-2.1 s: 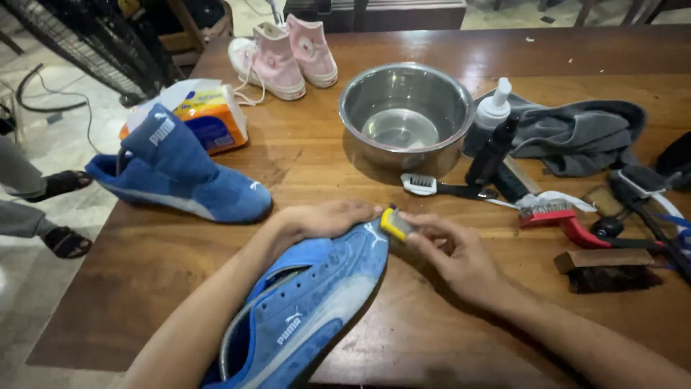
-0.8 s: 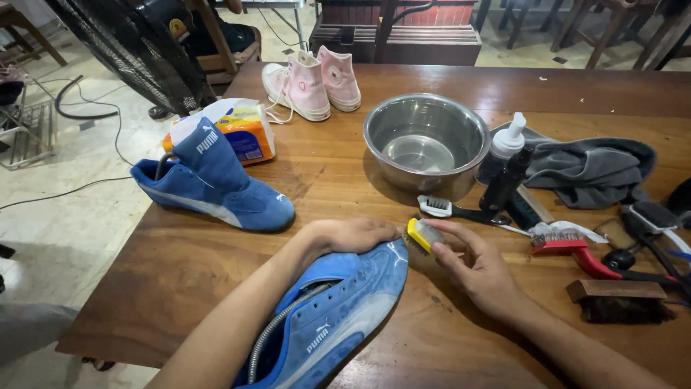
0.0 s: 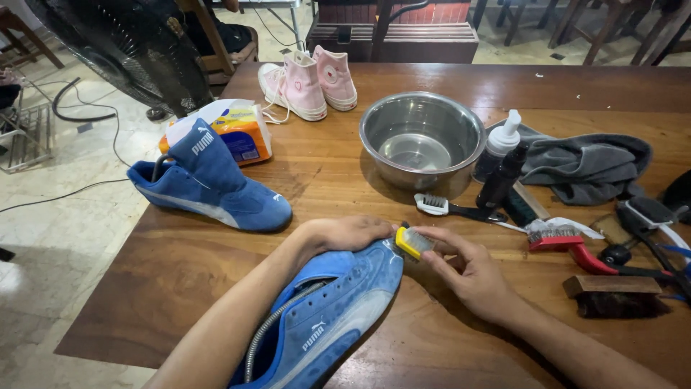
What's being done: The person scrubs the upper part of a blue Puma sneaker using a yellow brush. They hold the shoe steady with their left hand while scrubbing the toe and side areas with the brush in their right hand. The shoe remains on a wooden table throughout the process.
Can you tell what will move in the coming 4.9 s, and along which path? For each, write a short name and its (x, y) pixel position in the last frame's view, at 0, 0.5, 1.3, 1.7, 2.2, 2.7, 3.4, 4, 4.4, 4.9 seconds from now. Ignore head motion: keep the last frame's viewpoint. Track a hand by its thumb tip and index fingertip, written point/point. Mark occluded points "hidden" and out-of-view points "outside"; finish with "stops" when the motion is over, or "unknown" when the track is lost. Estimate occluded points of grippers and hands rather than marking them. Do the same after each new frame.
blue Puma sneaker: (325, 314) (325, 313) (320, 311) (333, 290) (339, 291) (337, 291) (347, 300) (330, 287) (327, 298) (333, 306)
yellow scrub brush: (415, 243) (413, 244) (421, 236) (434, 226) (432, 228) (420, 251) (422, 250) (439, 230) (436, 237) (429, 312)
left hand: (393, 228)/(403, 231) (394, 228)/(402, 230) (402, 219)/(390, 246) (400, 186)/(397, 209) (409, 199)/(407, 214) (406, 193)/(393, 213) (419, 203)/(409, 224) (400, 187)/(401, 209) (391, 203)/(394, 216) (413, 221)/(413, 240)
right hand: (424, 256)/(410, 229) (423, 257)/(410, 230) (428, 251)/(416, 222) (442, 244)/(437, 212) (439, 246)/(434, 213) (424, 272)/(417, 237) (430, 264)/(417, 233) (440, 248)/(438, 213) (438, 254)/(433, 221) (408, 334)/(402, 267)

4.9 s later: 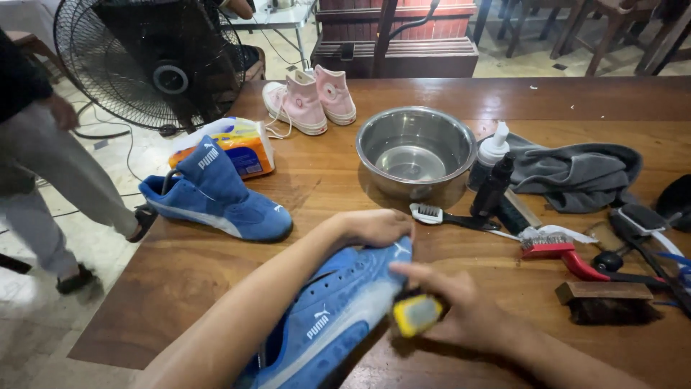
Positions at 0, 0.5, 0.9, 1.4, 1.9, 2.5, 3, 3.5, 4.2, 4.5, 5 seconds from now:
blue Puma sneaker: (331, 311) (336, 314) (335, 310) (334, 304) (341, 301) (348, 304) (351, 303) stops
yellow scrub brush: (418, 313) (414, 319) (425, 305) (432, 256) (431, 232) (427, 238) (429, 238) (429, 237) (430, 237) (434, 242) (435, 244)
left hand: (408, 228)/(408, 247) (415, 244)/(419, 255) (427, 242)/(407, 254) (421, 223)/(407, 239) (420, 216)/(414, 231) (420, 217)/(412, 232) (416, 221)/(413, 233) (414, 221)/(413, 233) (411, 224)/(410, 237) (412, 225)/(413, 235) (417, 223)/(412, 233)
right hand: (399, 335)/(392, 270) (417, 308)/(392, 277) (419, 302)/(403, 271) (410, 284)/(415, 237) (427, 240)/(424, 200) (426, 253)/(418, 219) (427, 252)/(418, 220) (426, 251)/(417, 219) (427, 251)/(421, 221) (424, 256)/(418, 224) (423, 258)/(420, 234)

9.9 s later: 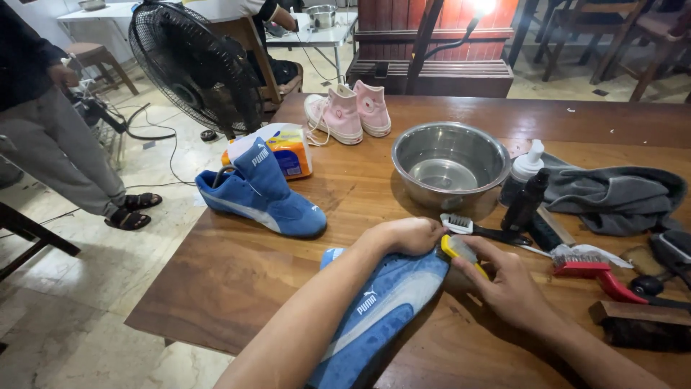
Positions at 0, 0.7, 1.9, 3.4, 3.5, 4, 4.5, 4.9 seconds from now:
left hand: (449, 228)/(439, 244) (448, 237)/(440, 249) (446, 230)/(443, 245) (444, 230)/(435, 244) (440, 236)/(436, 246) stops
right hand: (455, 262)/(448, 242) (452, 271)/(440, 258) (463, 256)/(463, 229) (451, 275)/(443, 255) (461, 263)/(454, 250) (454, 266)/(447, 251) (452, 273)/(445, 251) (460, 266)/(455, 245)

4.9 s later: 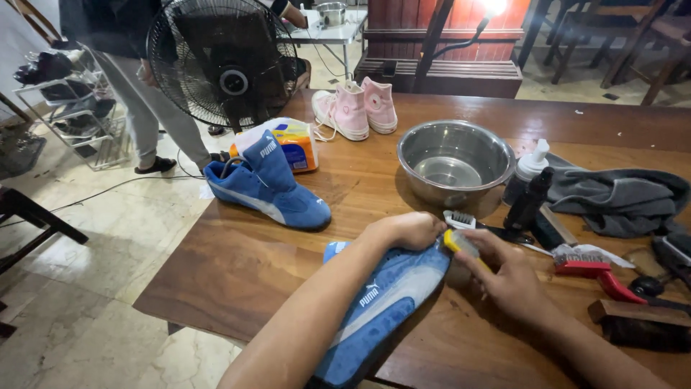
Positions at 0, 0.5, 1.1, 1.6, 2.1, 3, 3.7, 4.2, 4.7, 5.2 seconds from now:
right hand: (458, 258)/(454, 237) (457, 256)/(453, 237) (455, 257)/(447, 239) (452, 249)/(444, 237) (450, 265)/(444, 249) (460, 245)/(461, 224) (460, 250)/(455, 231) (450, 258)/(442, 242) (451, 263)/(443, 243) (457, 253)/(456, 232)

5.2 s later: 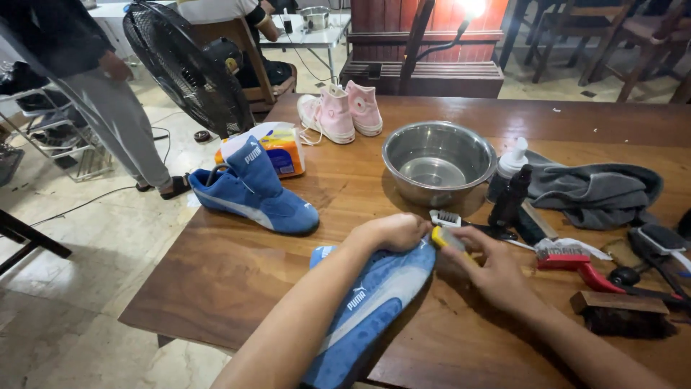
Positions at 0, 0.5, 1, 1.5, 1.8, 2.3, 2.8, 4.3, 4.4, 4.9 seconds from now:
yellow scrub brush: (448, 240) (435, 260) (448, 240) (439, 254) (444, 244) (434, 251) (439, 249) (440, 251) (445, 245) (446, 249)
left hand: (434, 226)/(429, 239) (425, 232)/(420, 242) (428, 227)/(423, 240) (431, 227)/(429, 240) (433, 226)/(427, 239) (431, 224)/(425, 237) (435, 221)/(432, 237) (427, 225)/(419, 238) (431, 226)/(422, 241) (400, 243)/(386, 250)
right hand: (442, 253)/(441, 233) (430, 272)/(426, 259) (444, 250)/(437, 233) (430, 263)/(432, 240) (439, 255)/(440, 232) (426, 260)/(425, 247) (433, 259)/(432, 240) (436, 260)/(430, 241) (443, 252)/(439, 233) (435, 259)/(433, 234)

